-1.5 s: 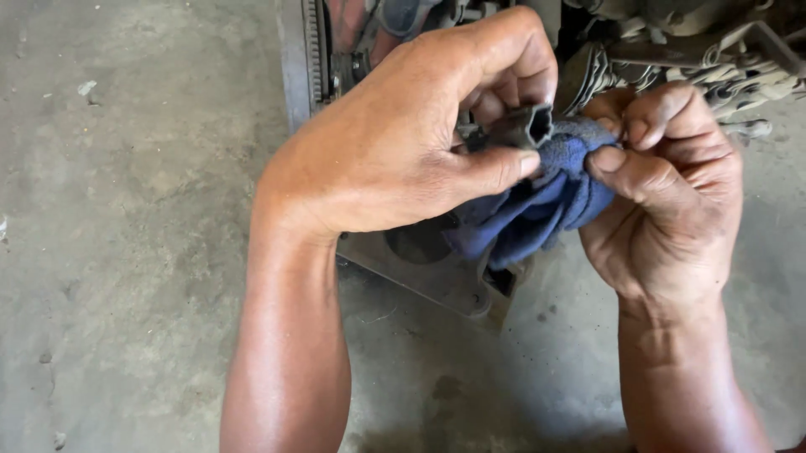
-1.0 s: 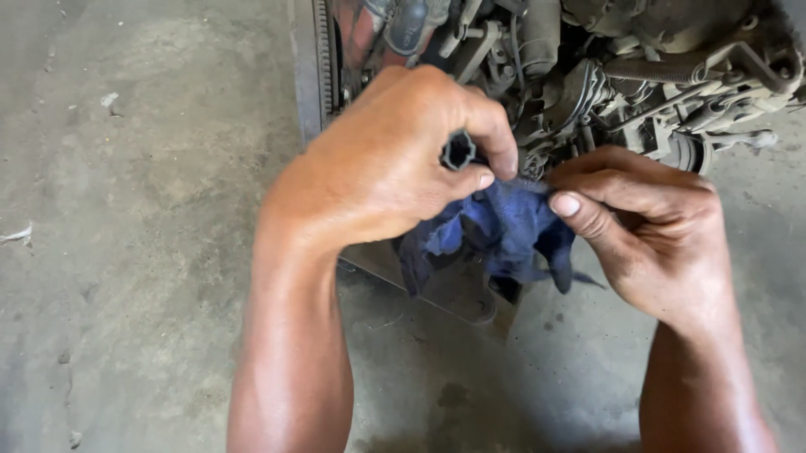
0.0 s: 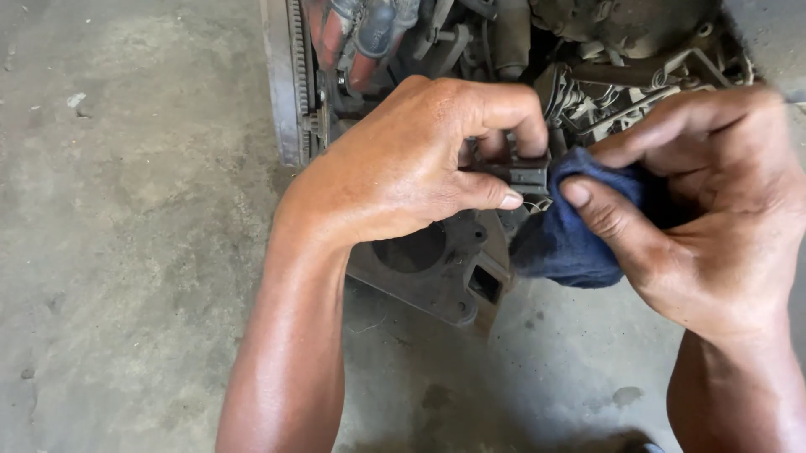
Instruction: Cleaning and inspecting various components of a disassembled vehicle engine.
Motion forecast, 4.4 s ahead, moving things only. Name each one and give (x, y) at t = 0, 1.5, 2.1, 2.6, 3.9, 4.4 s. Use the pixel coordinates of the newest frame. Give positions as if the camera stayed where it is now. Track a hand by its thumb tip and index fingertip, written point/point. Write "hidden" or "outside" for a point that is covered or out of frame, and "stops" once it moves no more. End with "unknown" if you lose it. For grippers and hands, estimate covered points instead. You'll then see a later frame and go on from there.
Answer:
dark blue cloth rag: (573, 237) (529, 256) (517, 261) (503, 272) (478, 268) (510, 245)
gray electrical connector on black wire: (523, 177) (529, 174) (503, 198) (483, 220) (445, 223) (469, 212)
left hand: (508, 210)/(523, 161) (492, 185)/(498, 156) (480, 183)/(485, 200) (455, 237)/(468, 219) (428, 245)/(449, 209) (449, 234)/(467, 200)
right hand: (577, 179)/(635, 149) (564, 175)/(577, 158) (506, 220)/(524, 200) (489, 254)/(511, 222) (476, 236)/(478, 225) (502, 247)/(504, 211)

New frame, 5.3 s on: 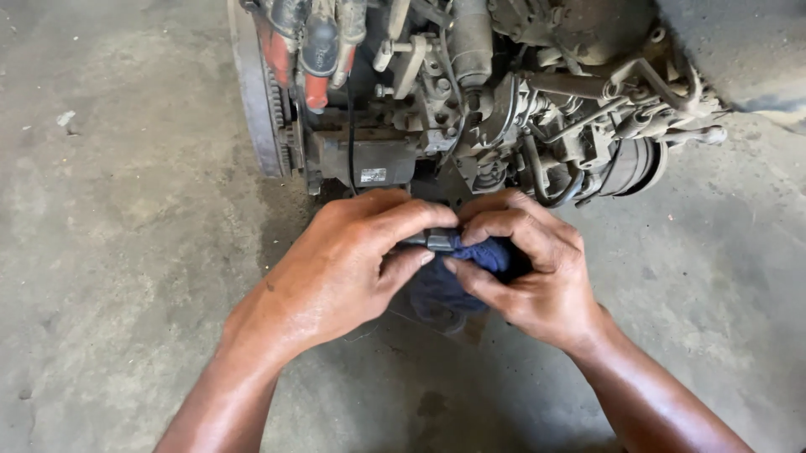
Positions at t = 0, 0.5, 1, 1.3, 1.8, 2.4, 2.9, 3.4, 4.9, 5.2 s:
dark blue cloth rag: (460, 274) (444, 265) (402, 246) (414, 261) (500, 290) (484, 294) (483, 287) (486, 289) (483, 314) (466, 288)
gray electrical connector on black wire: (437, 239) (391, 227) (316, 206) (333, 212) (355, 230) (431, 252) (447, 241) (449, 234) (457, 250) (424, 225)
left hand: (421, 263)/(448, 217) (411, 235)/(411, 218) (346, 231)/(349, 203) (364, 234)/(363, 213) (369, 261)/(360, 217) (428, 276)/(427, 240) (441, 267)/(439, 231) (449, 254)/(443, 230) (461, 264)/(435, 256) (449, 238)/(437, 220)
right hand: (457, 267)/(467, 237) (454, 271)/(455, 217) (481, 287)/(486, 288) (457, 335)/(466, 234) (571, 261)/(580, 254) (475, 273)/(474, 248) (482, 258)/(485, 227) (477, 259)/(479, 229) (480, 250)/(476, 237) (461, 251)/(465, 230)

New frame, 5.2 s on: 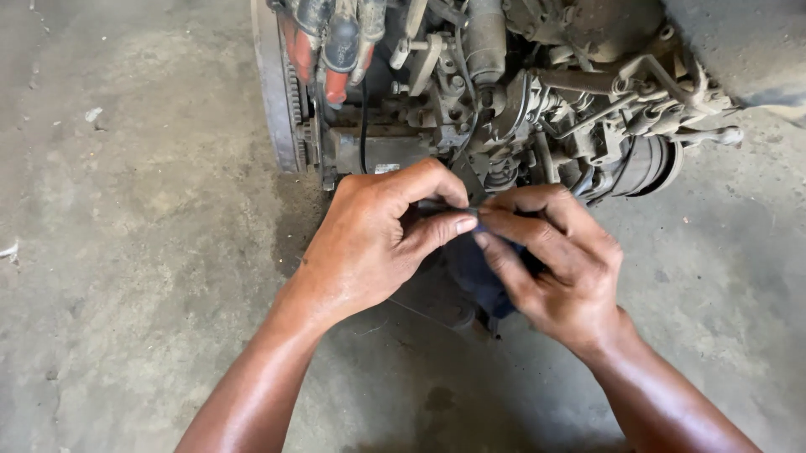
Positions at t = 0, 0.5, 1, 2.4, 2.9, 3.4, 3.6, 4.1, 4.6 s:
dark blue cloth rag: (481, 274) (489, 270) (477, 277) (494, 279) (489, 272) (473, 289) (439, 314) (382, 252) (445, 271)
gray electrical connector on black wire: (443, 210) (473, 216) (462, 220) (428, 205) (424, 251) (422, 260) (405, 257) (254, 203) (375, 246)
left hand: (466, 224)/(456, 205) (467, 238)/(464, 205) (468, 242)/(459, 214) (425, 201)/(420, 209) (416, 263)/(431, 241) (425, 287)/(444, 222) (403, 279)/(422, 251) (284, 220)/(298, 193) (377, 262)/(379, 242)
right hand: (477, 238)/(482, 217) (494, 227)/(507, 214) (482, 230)/(490, 221) (503, 231)/(501, 221) (496, 230)/(497, 218) (473, 237)/(469, 232) (438, 272)/(436, 264) (445, 277)/(432, 304) (447, 251)/(450, 270)

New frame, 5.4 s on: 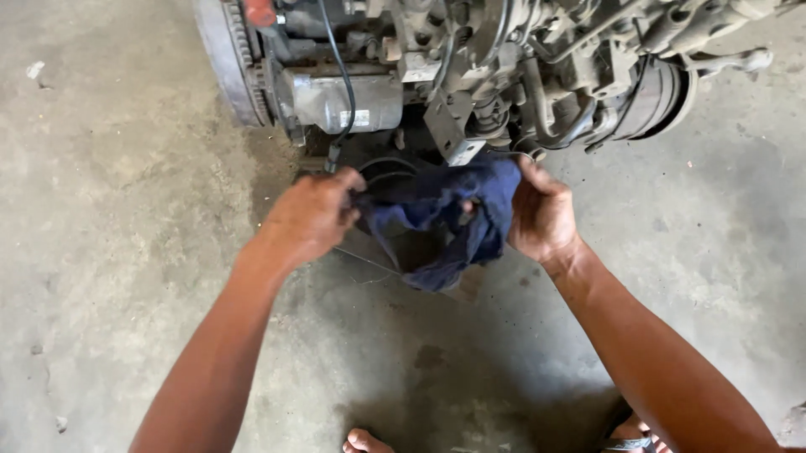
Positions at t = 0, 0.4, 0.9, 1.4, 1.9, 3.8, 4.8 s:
dark blue cloth rag: (447, 214) (428, 227) (394, 225) (408, 263) (430, 218) (460, 204) (379, 107)
left hand: (354, 216)/(357, 197) (396, 181)/(388, 170) (359, 154)/(345, 151) (527, 306)/(533, 285) (449, 262)/(446, 232) unknown
right hand: (516, 157)/(498, 162) (462, 225)/(464, 225) (446, 203)/(445, 228) (433, 217)/(418, 219) (433, 186)/(426, 197) (474, 117)/(478, 107) (373, 147)/(365, 111)

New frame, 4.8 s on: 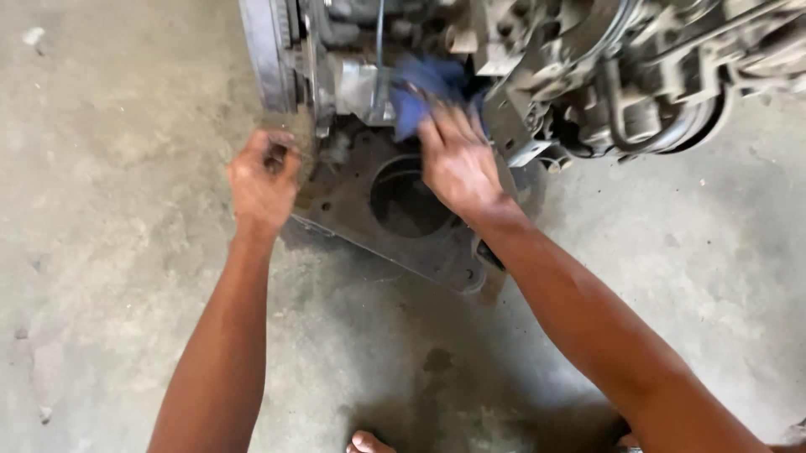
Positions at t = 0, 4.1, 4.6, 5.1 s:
dark blue cloth rag: (428, 94) (681, 89) (804, 25) outside
engine cooling fan: hidden (598, 18) (660, 0) outside
right hand: (417, 135)/(414, 98) (672, 55)/(668, 66) (762, 7)/(745, 28) outside

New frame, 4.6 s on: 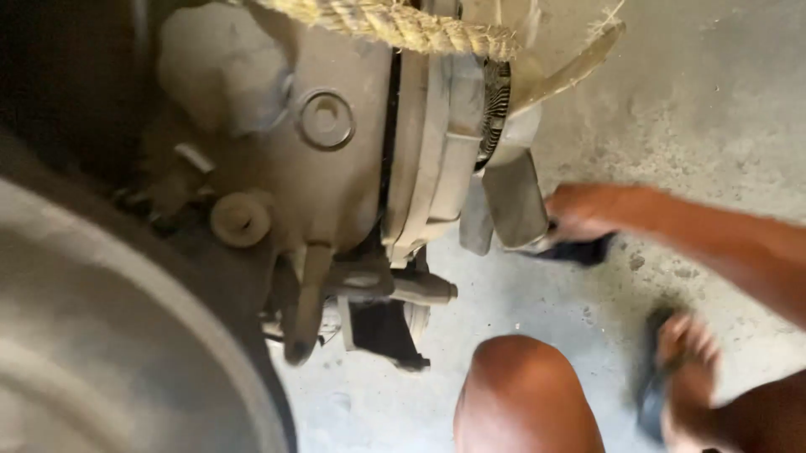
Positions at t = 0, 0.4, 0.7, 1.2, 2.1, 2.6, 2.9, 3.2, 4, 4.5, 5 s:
dark blue cloth rag: (577, 249) (566, 116) (612, 66) outside (567, 31) (528, 81) (557, 69) (528, 101) (530, 116) (549, 63) (576, 83)
engine cooling fan: (516, 132) (486, 123) (501, 107) (501, 84) (501, 84) (476, 126) (496, 102) (480, 116) (519, 97) (522, 82) (528, 81)
right hand: (538, 216)/(543, 217) (554, 105)/(527, 100) (570, 73)/(562, 59) outside (559, 10)/(562, 2) (526, 59)/(520, 45) (545, 53)/(537, 24) (522, 91)/(524, 76) (569, 137)/(552, 122) (550, 82)/(550, 55) (507, 82)/(545, 61)

